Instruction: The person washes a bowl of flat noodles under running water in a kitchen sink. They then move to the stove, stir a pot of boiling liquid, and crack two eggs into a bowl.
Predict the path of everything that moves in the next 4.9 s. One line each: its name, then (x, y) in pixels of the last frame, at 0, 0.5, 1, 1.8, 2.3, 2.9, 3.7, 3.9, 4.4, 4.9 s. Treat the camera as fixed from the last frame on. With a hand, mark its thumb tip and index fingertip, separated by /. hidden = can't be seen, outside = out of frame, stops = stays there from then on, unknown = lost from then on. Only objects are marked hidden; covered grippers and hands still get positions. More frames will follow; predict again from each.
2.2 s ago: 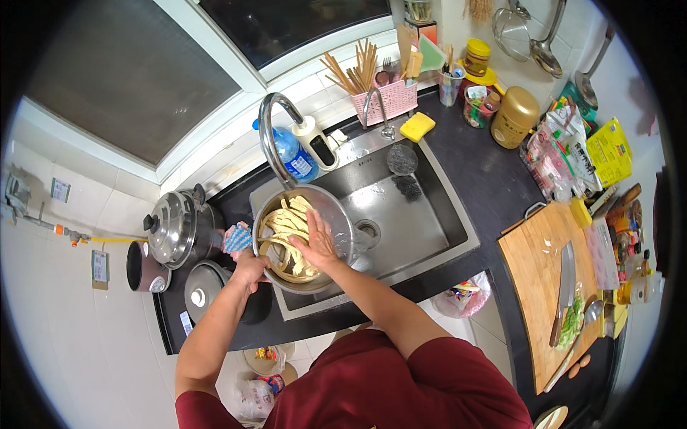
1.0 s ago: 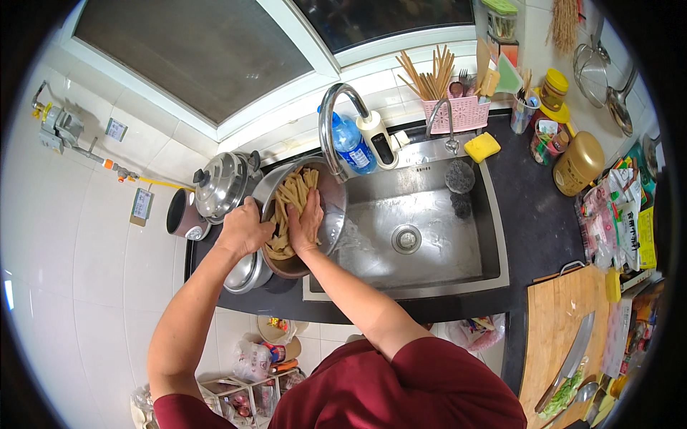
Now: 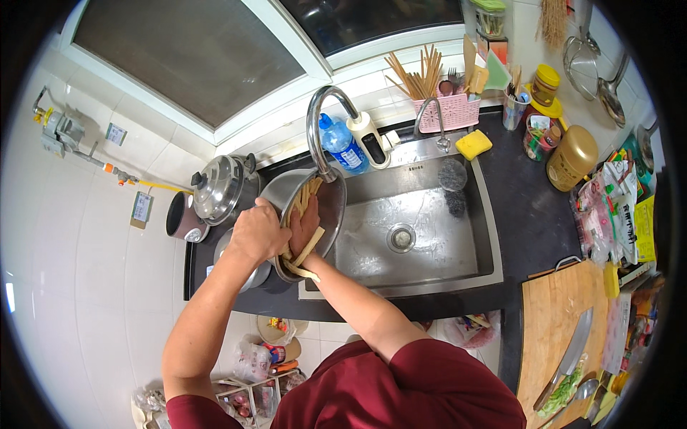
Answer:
steel mixing bowl: (304, 223) (304, 229) (370, 231) (479, 240) (520, 225) (538, 222) stops
pale flat noodles: (301, 209) (301, 216) (359, 222) (472, 237) (518, 227) (535, 223) stops
left hand: (287, 230)/(257, 213) (292, 237)/(262, 216) (344, 236)/(323, 222) (430, 252)/(439, 249) (483, 237)/(487, 236) (476, 222)/(477, 234) (376, 216)/(391, 215) (367, 209)/(381, 207) (370, 204)/(384, 203) (369, 201)/(384, 205)
right hand: (295, 210)/(314, 195) (298, 216)/(313, 202) (358, 219)/(380, 207) (492, 249)/(500, 245) (550, 277)/(552, 276) (533, 270)/(535, 269) (421, 224)/(426, 216) (398, 183)/(401, 164) (406, 169)/(407, 155) (374, 206)/(371, 208)

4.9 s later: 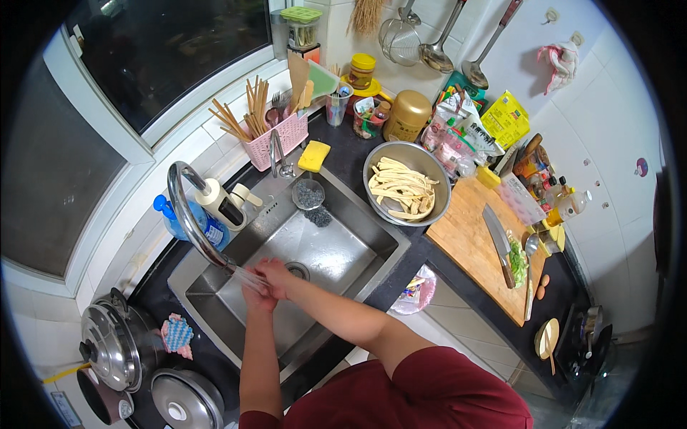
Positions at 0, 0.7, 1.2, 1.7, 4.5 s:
left hand: (250, 266)/(265, 260) (261, 264)/(268, 262) (258, 266)/(266, 265) (268, 272)/(274, 274) (459, 302)/(457, 283)
right hand: (255, 267)/(253, 270) (260, 271)/(264, 268) (256, 274)/(256, 276) (261, 228)/(269, 212) (489, 332)/(492, 322)

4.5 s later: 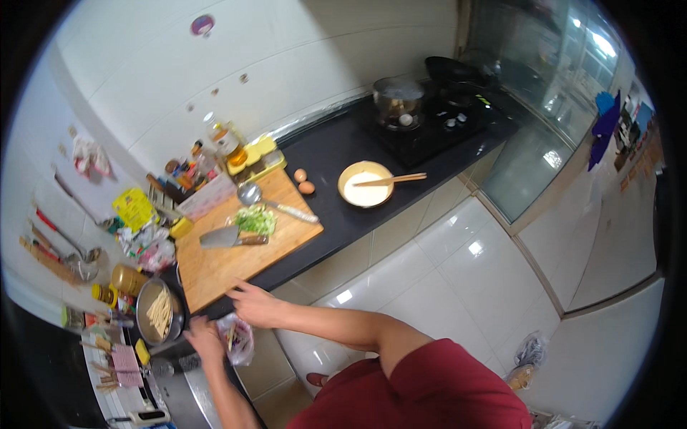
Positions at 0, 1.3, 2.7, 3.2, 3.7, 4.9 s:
long-handled steel saucepan: (398, 101) (407, 85) (401, 89) (397, 96) stops
left hand: (225, 325)/(211, 320) (403, 118)/(403, 126) (362, 119)/(363, 121) (341, 104)/(347, 117) (381, 145)/(390, 147) (430, 151)/(439, 154)
right hand: (244, 318)/(241, 309) (400, 126)/(398, 134) (365, 124)/(357, 128) (412, 136)/(413, 137) (446, 126)/(445, 121) (442, 130)/(443, 127)

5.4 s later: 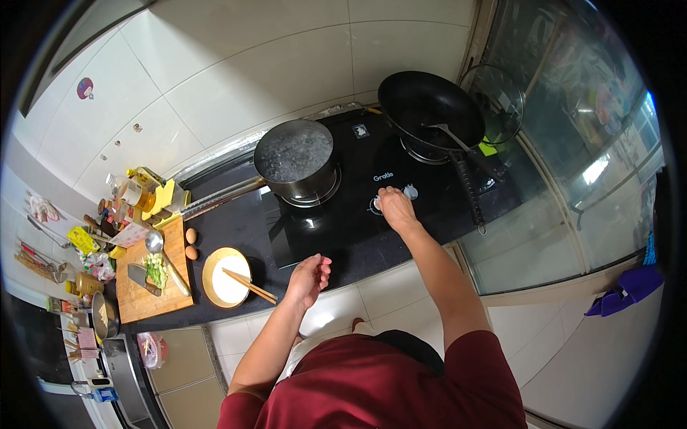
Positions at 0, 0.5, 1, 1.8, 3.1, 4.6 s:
yellow bowl with dark rim: (227, 278) (227, 278) (227, 278) (237, 272) (302, 331) (261, 274)
pair of wooden chopsticks: (250, 285) (250, 285) (250, 285) (246, 280) (299, 351) (308, 297)
left hand: (317, 254)/(328, 262) (316, 254)/(326, 262) (306, 257)/(311, 261) (225, 294)/(223, 289) (289, 356)/(283, 332) (236, 298)/(241, 271)
right hand: (379, 202)/(383, 198) (381, 200)/(384, 197) (373, 207)/(381, 198) (266, 287)/(275, 275) (331, 338)/(326, 336) (353, 259)/(344, 260)

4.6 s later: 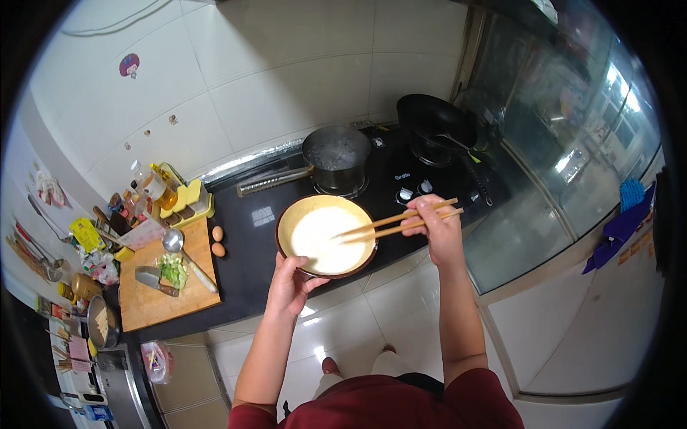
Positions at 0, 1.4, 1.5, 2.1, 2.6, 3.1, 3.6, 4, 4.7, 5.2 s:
yellow bowl with dark rim: (326, 236) (302, 132) (304, 131) (306, 124) (307, 123) (308, 120) (313, 119) (313, 117) (317, 111) (320, 116)
pair of wooden chopsticks: (397, 223) (384, 133) (382, 135) (378, 134) (374, 133) (371, 137) (370, 131) (370, 136) (366, 137) (373, 137)
left hand: (304, 258)/(300, 241) (283, 141)/(273, 144) (284, 140)/(274, 142) (288, 133)/(273, 134) (290, 132)/(273, 131) (292, 127)/(275, 128) (298, 126)/(279, 123) (302, 128)/(279, 119) (307, 121)/(285, 113) (312, 125)/(289, 116)
right hand: (419, 200)/(409, 205) (377, 142)/(375, 142) (372, 146)/(371, 144) (366, 145)/(367, 143) (361, 146)/(363, 145) (359, 145)/(359, 146) (359, 143)/(359, 143) (356, 145)/(356, 148) stops

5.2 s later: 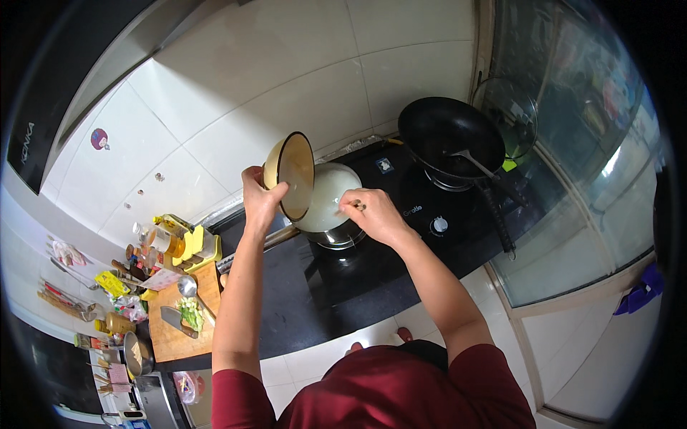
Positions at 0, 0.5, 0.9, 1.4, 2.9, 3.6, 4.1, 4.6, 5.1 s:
pair of wooden chopsticks: (349, 208) (339, 202) (344, 197) (353, 193) (336, 184) (369, 195) (343, 209) (343, 194) (370, 184)
left hand: (286, 182)/(263, 170) (296, 187)/(265, 169) (296, 191)/(264, 172) (293, 190)/(262, 175) (260, 186)/(264, 187) (287, 184)/(261, 164) (286, 191)/(259, 172) (294, 192)/(268, 170) (297, 194)/(272, 178)
right hand: (344, 206)/(344, 205) (336, 205)/(337, 204) (342, 197)/(340, 195) (352, 188)/(352, 188) (351, 168)/(346, 173) (369, 189)/(367, 191) (345, 205)/(342, 202) (347, 197)/(344, 194) (377, 181)/(374, 177)

